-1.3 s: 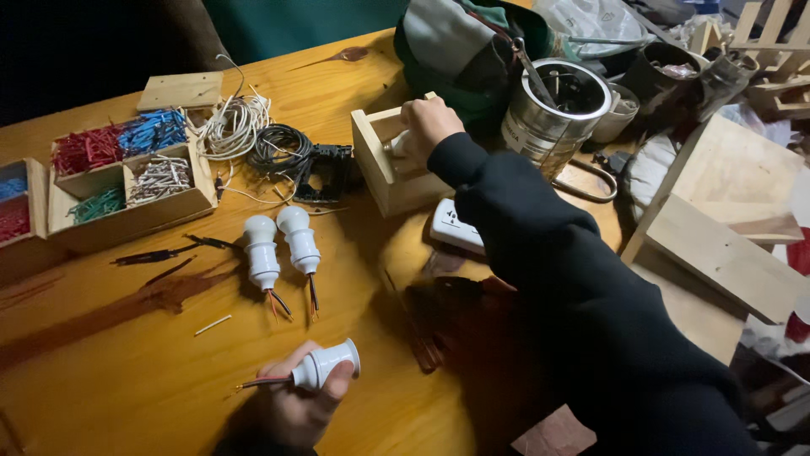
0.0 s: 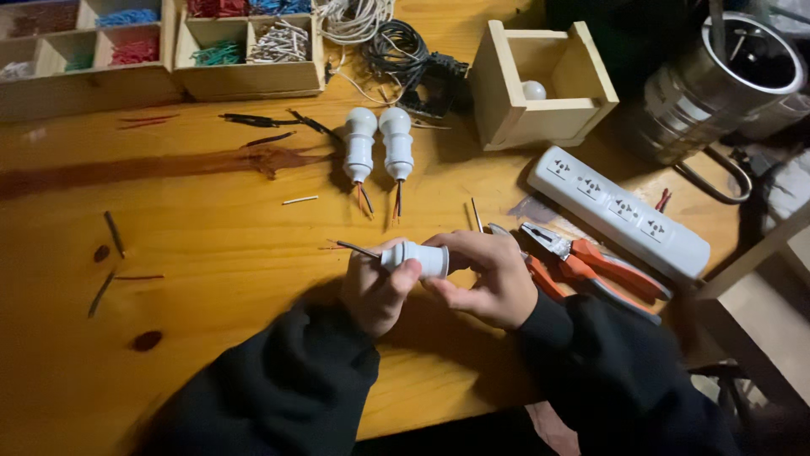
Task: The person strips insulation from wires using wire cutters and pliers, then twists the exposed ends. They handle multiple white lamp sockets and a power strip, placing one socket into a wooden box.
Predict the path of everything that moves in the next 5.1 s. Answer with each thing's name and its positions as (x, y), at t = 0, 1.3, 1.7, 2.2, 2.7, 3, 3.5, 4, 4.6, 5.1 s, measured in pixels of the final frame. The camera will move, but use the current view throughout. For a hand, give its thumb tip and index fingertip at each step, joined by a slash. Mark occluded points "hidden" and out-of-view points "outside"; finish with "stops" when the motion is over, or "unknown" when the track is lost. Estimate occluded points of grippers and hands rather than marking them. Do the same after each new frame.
white lamp socket with red and black wires: (410, 258) (403, 253) (402, 252) (402, 252) (403, 254) (401, 250) (397, 240) (391, 234) (403, 244) (403, 246)
white plastic socket ring: (439, 262) (433, 256) (436, 254) (435, 255) (437, 260) (417, 294) (420, 279) (422, 265) (498, 234) (459, 156)
left hand: (411, 255)/(403, 275) (413, 246)/(402, 286) (411, 246)/(403, 292) (413, 244)/(405, 291) (415, 236)/(412, 260) (418, 239)/(409, 273) (405, 239)/(403, 262) (402, 228)/(406, 270) (419, 244)/(413, 289) (419, 249)/(409, 284)
right hand: (428, 284)/(426, 249) (432, 279)/(429, 233) (431, 272)/(421, 242) (439, 260)/(421, 235) (427, 281)/(434, 239) (435, 255)/(417, 248) (420, 290)/(413, 264) (432, 261)/(419, 245) (496, 245)/(498, 206) (463, 166)/(458, 147)

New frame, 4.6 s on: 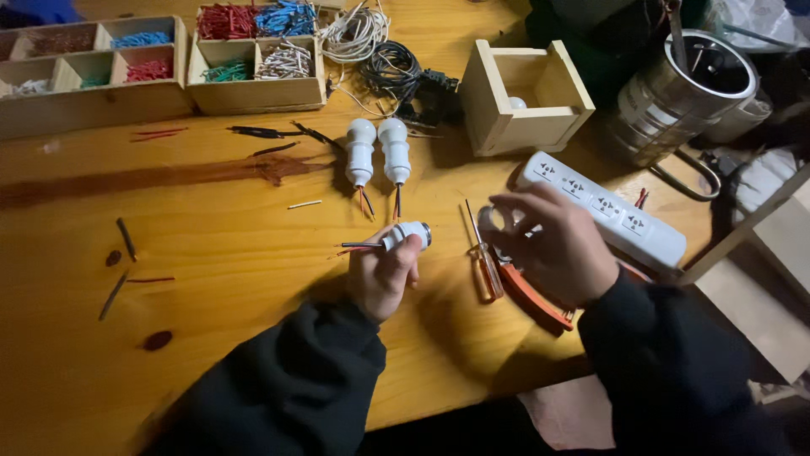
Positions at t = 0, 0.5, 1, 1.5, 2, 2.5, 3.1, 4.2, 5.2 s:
white lamp socket with red and black wires: (406, 237) (407, 239) (408, 239) (412, 255) (403, 264) (401, 270) (400, 263) (419, 231) (423, 231)
white plastic socket ring: (494, 220) (453, 161) (443, 159) stops
left hand: (421, 236)/(417, 279) (421, 241)/(412, 274) (422, 238)/(415, 272) (412, 252)/(409, 270) (414, 246)/(437, 234) (408, 253)/(430, 228) (379, 233)/(428, 220) (413, 238)/(417, 212) (416, 237)/(416, 211)
right hand: (492, 235)/(492, 200) (456, 171)/(452, 153) (445, 174)/(435, 151) (422, 276)/(422, 242) (405, 281)/(398, 264) (403, 295)/(405, 255) (406, 282)/(408, 245) (430, 256)/(432, 222) (428, 253)/(437, 217)

